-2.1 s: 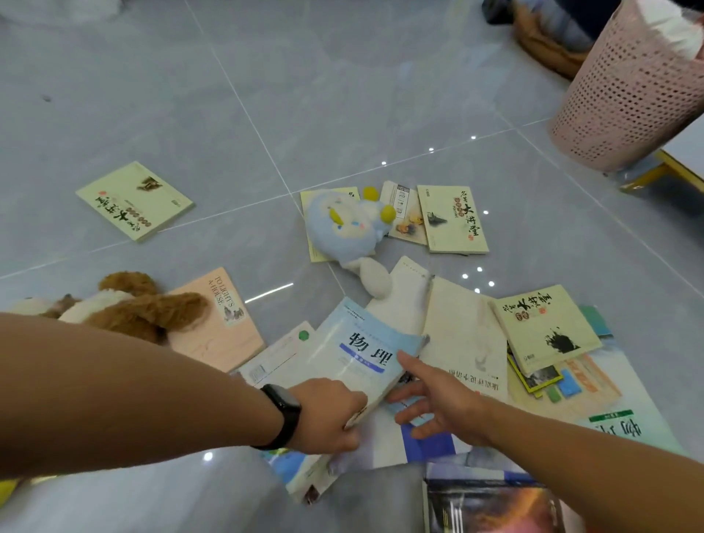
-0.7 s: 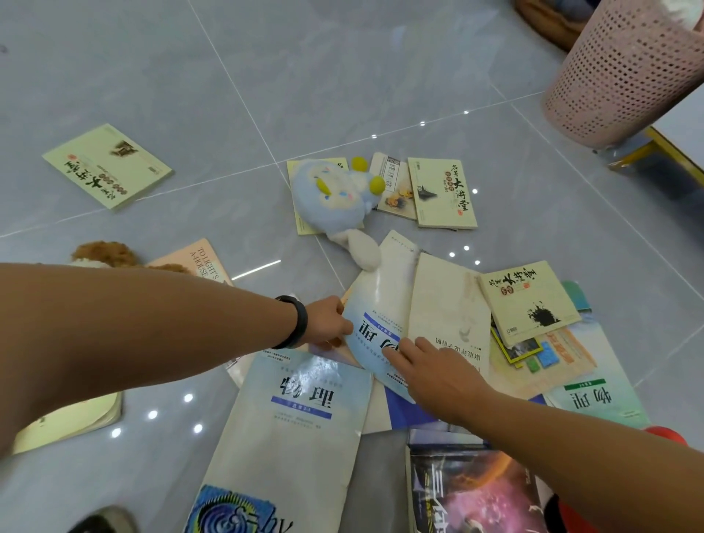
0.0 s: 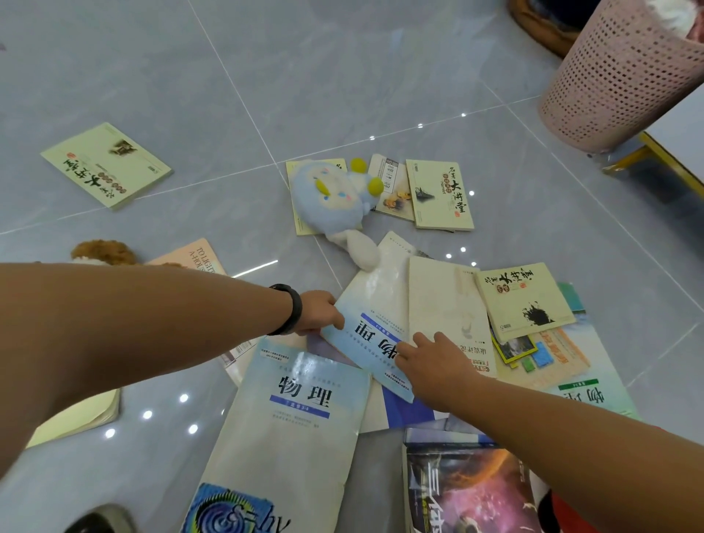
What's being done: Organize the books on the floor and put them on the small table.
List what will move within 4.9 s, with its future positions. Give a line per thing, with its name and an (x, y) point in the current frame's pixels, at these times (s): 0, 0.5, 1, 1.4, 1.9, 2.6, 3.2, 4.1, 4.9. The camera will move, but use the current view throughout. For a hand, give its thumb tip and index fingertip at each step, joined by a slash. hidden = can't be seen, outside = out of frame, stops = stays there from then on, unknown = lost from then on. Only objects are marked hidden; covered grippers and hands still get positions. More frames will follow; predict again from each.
blue physics textbook with spiral cover: (284, 445) (284, 445) (284, 445) (284, 445) (284, 445) hidden hidden (326, 386) (213, 408)
blue physics textbook with tree cover: (376, 313) (382, 312) (356, 340) (325, 447) (264, 453) (278, 455) (289, 461) (360, 459) (314, 405)
blue and white AI brochure: (394, 409) (394, 409) (394, 409) (394, 409) (394, 409) (394, 409) (394, 409) (371, 340) (394, 439)
left hand: (340, 324)/(339, 317) (348, 308)/(358, 299) (284, 303)/(307, 313) (282, 349)/(277, 350) (305, 356)/(323, 335) (324, 389)/(345, 355) (319, 403)/(322, 381) (334, 323)/(336, 322) (302, 363)/(307, 351)
right hand: (415, 377)/(401, 357) (415, 368)/(403, 347) (394, 328)/(387, 294) (372, 427)/(371, 421) (331, 463)/(337, 471) (382, 413)/(386, 407) (352, 411)/(358, 367) (400, 423)/(401, 407) (390, 367)/(397, 365)

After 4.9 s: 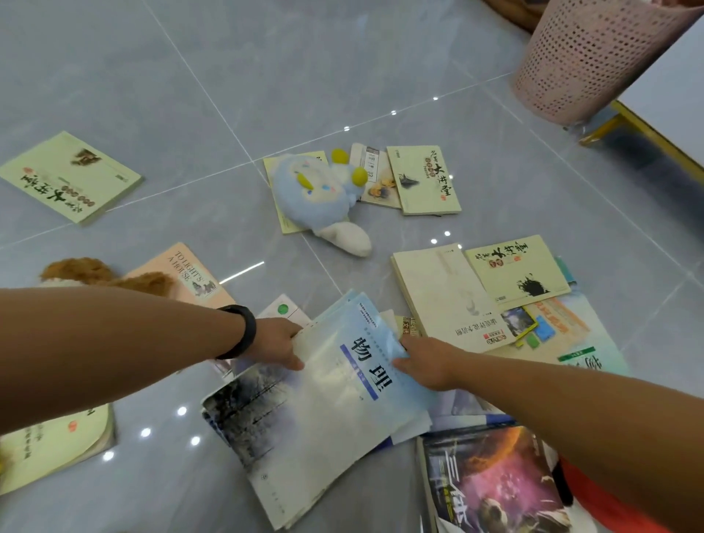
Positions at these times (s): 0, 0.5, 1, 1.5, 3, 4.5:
blue physics textbook with spiral cover: (215, 423) (229, 419) (229, 419) (229, 419) (278, 215) hidden
blue physics textbook with tree cover: (319, 407) (312, 358) (311, 358) (292, 401) (380, 203) (511, 376)
blue and white AI brochure: (405, 432) (389, 363) (389, 363) (389, 363) hidden hidden
cream paperback book: (451, 299) (451, 295) (451, 282) (348, 318) (376, 281) outside
left hand: (302, 365)/(306, 353) (287, 316)/(271, 307) (296, 338)/(283, 273) (284, 268)/(280, 296) (341, 269)/(337, 244) outside
right hand: (393, 359)/(399, 356) (422, 337)/(428, 310) (457, 319)/(455, 303) (423, 324)/(396, 304) (395, 305)/(415, 277) outside

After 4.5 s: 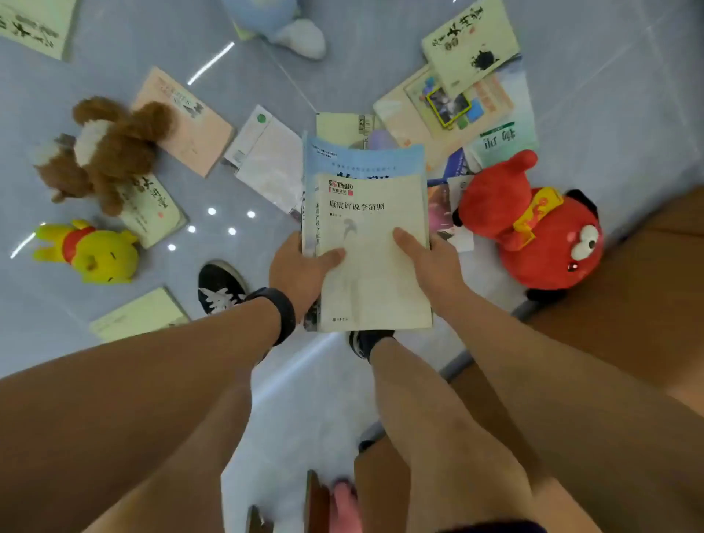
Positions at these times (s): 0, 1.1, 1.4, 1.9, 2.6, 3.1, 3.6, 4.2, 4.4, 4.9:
blue physics textbook with tree cover: (363, 159) outside outside outside outside outside outside outside outside hidden
cream paperback book: (372, 251) outside outside outside outside outside outside outside outside hidden

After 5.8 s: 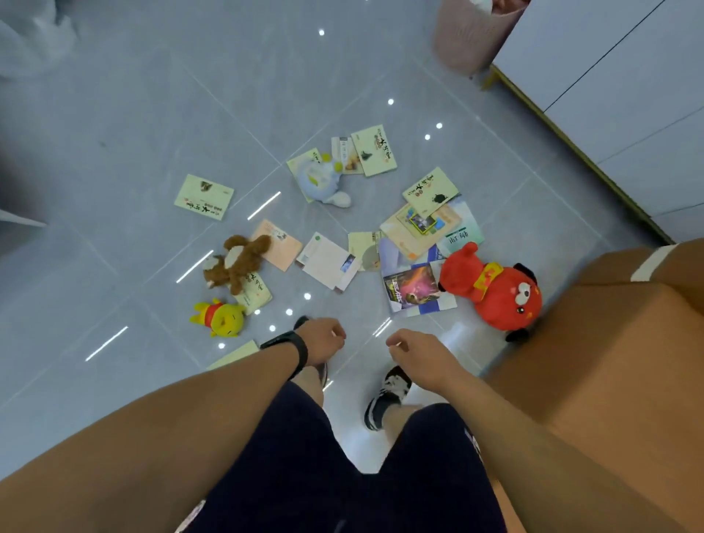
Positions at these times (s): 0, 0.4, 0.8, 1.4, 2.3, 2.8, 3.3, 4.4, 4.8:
orange chemistry textbook: (421, 225) (421, 225) (421, 225) (417, 228) (393, 254) (375, 266) (376, 265) (367, 270) (368, 269)
green physics textbook: (462, 229) (462, 229) (462, 229) (462, 229) (462, 229) (462, 229) (454, 222) (427, 234) (429, 231)
left hand: (339, 337)/(345, 339) (359, 271)/(361, 272) (363, 250)/(367, 244) (374, 245)/(375, 240) (377, 250)/(375, 252) (356, 263)/(354, 260) (357, 264)/(353, 261) (338, 267)/(338, 271) (345, 264)/(345, 269)
right hand: (393, 347)/(387, 344) (378, 288)/(373, 287) (398, 267)/(388, 254) (405, 254)/(404, 235) (396, 267)/(393, 266) (415, 238)/(418, 239) (441, 246)/(444, 233) (426, 252)/(441, 239) (441, 239)/(446, 241)

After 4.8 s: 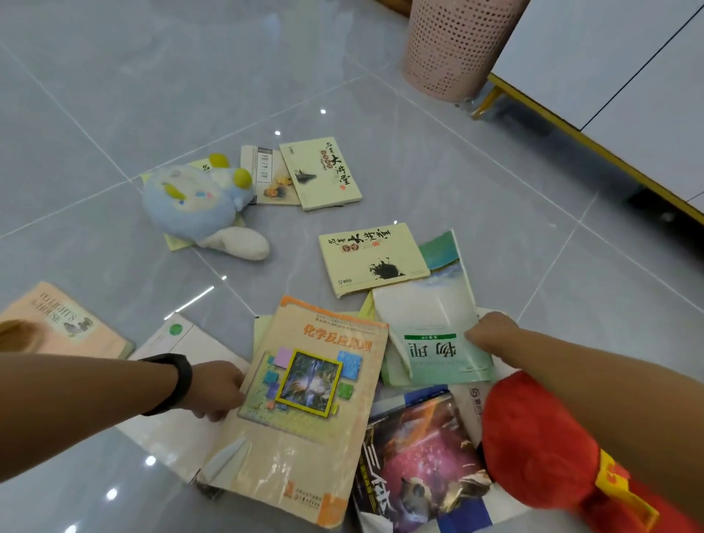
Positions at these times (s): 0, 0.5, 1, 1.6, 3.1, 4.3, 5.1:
orange chemistry textbook: (299, 409) (304, 390) (300, 393) (257, 417) (364, 378) (374, 356) hidden
green physics textbook: (435, 313) (431, 237) (420, 259) (390, 380) (279, 405) (286, 402) (205, 454)
blue and white AI brochure: (453, 359) (453, 359) (453, 359) (453, 359) (428, 357) (434, 269) (300, 435)
left hand: (236, 398)/(237, 411) (249, 361)/(249, 361) (229, 363)/(244, 358) (275, 298)/(277, 309) (238, 399)/(229, 373) (250, 363)/(236, 377) (271, 335)/(258, 353)
right hand: (471, 328)/(478, 332) (478, 250)/(474, 259) (479, 260)/(476, 288) (409, 308)/(443, 326) (387, 328)/(392, 338) (456, 240)/(440, 225) (301, 318)/(290, 294)

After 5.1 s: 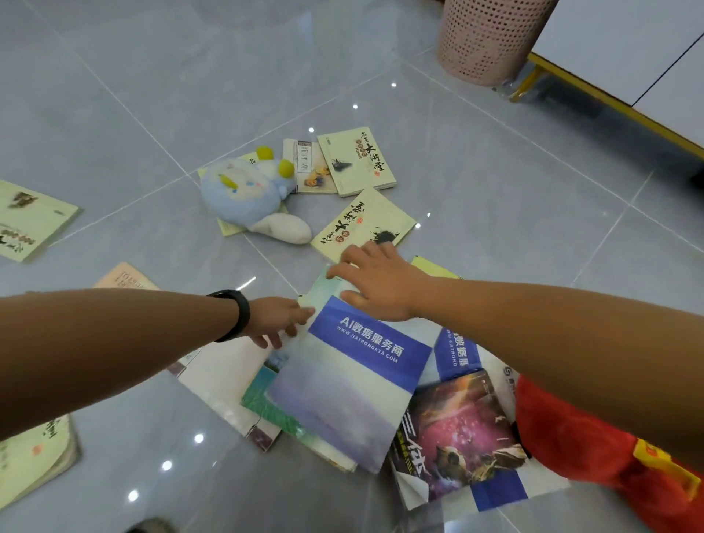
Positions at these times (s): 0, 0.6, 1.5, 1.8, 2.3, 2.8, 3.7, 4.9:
green physics textbook: (269, 390) (274, 417) stops
blue and white AI brochure: (350, 374) (356, 365) (337, 358) (338, 361) (310, 399) (310, 399) (310, 399) hidden
blue and white AI brochure: (462, 354) (458, 354) (461, 241) (414, 219) (364, 338) (367, 314) (344, 307) (330, 363)
dark Three-Body novel: (456, 436) (456, 436) (456, 436) (456, 436) (456, 436) (456, 436) (456, 436) (462, 400)
blue and white AI brochure: (500, 488) (500, 488) (500, 488) (500, 488) (500, 488) (500, 488) (500, 488) (409, 379)
left hand: (315, 309)/(303, 326) (307, 367)/(293, 306) (284, 359)/(279, 343) (289, 356)/(283, 346) (301, 320)/(288, 313) (322, 267)/(329, 257) (303, 337)/(290, 284) (375, 373)/(378, 329)
right hand: (343, 292)/(332, 271) (441, 348)/(433, 300) (493, 213)/(494, 210) (436, 242)/(426, 224) (346, 363)/(332, 331) (395, 306)/(391, 293) (406, 332)/(414, 337) (455, 362)/(416, 339)

